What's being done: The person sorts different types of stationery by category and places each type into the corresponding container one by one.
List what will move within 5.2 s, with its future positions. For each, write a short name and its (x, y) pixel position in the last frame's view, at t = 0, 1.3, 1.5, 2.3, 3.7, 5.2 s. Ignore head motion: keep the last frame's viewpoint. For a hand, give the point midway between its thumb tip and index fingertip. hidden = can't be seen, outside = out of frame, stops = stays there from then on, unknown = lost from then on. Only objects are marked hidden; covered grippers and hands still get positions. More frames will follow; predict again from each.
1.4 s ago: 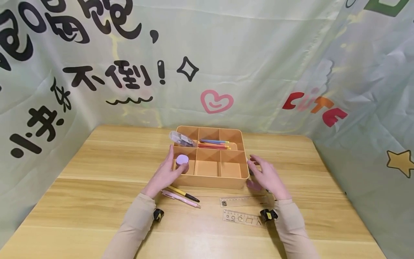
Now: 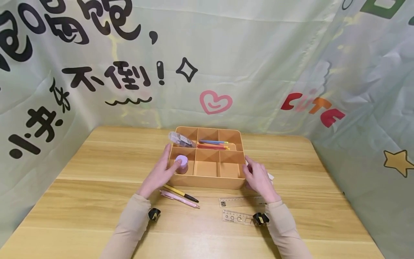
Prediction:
yellow pen with black grip: (181, 194) (181, 194) (181, 194) (181, 193) (181, 192) (176, 179)
left hand: (178, 152) (168, 182) (168, 183) (169, 188) (168, 188) (161, 178)

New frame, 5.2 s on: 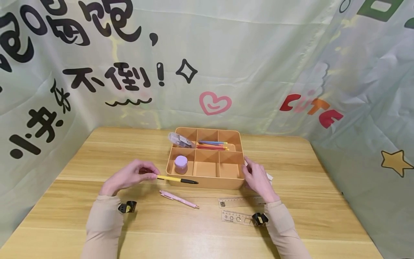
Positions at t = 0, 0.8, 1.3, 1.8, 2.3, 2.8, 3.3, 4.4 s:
yellow pen with black grip: (176, 179) (183, 150) (191, 152) (196, 156) (198, 163) (200, 168) (200, 172) (203, 175)
left hand: (161, 179) (167, 156) (179, 157) (186, 161) (193, 166) (197, 170) (197, 172) (172, 189)

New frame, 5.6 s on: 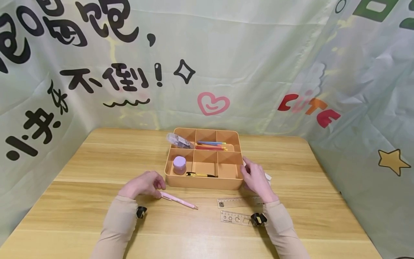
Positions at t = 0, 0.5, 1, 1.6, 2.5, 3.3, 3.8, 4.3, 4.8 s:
pink pen: (178, 200) (178, 200) (178, 201) (178, 201) (178, 198) (181, 190) (183, 161) (187, 157) (195, 164)
left hand: (164, 196) (165, 198) (164, 200) (166, 201) (164, 196) (167, 190) (169, 166) (181, 159) (193, 165)

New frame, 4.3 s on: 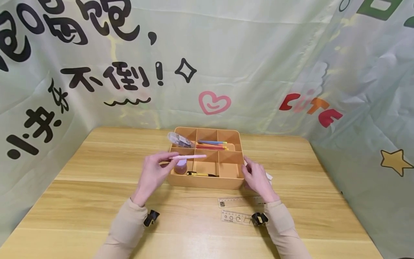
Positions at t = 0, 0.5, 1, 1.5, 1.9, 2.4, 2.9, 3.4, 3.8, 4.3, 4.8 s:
pink pen: (188, 157) (196, 163) (198, 169) (198, 170) (198, 170) stops
left hand: (182, 159) (194, 165) (195, 167) (196, 169) (197, 169) (197, 167) (180, 153) (176, 154) stops

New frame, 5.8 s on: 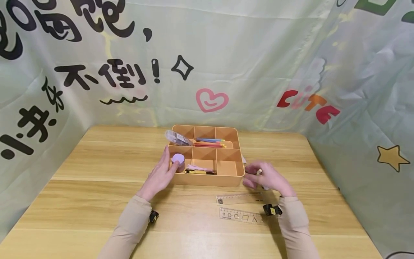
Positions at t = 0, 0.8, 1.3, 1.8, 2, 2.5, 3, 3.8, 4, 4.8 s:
clear ruler with QR code: (240, 198) (239, 199) (238, 198) (238, 198) (238, 196) (239, 196) (241, 190) (244, 160) (246, 155) (251, 139)
right hand: (250, 176) (254, 201) (257, 202) (257, 202) (256, 203) (256, 199) (258, 197) (259, 174) (260, 168) (265, 152)

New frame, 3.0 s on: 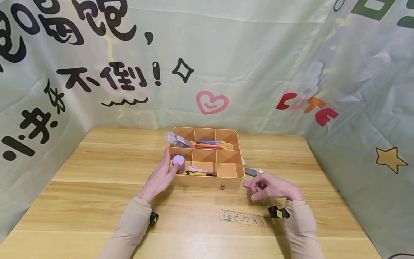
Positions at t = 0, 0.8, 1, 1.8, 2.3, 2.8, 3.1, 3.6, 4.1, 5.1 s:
clear ruler with QR code: (241, 191) (244, 162) (246, 156) (251, 140) (251, 142) (248, 148) (246, 149) (246, 150) (244, 149) (235, 145)
right hand: (258, 199) (258, 176) (260, 170) (265, 154) (263, 154) (261, 156) (259, 156) (261, 152) (259, 152) (246, 142)

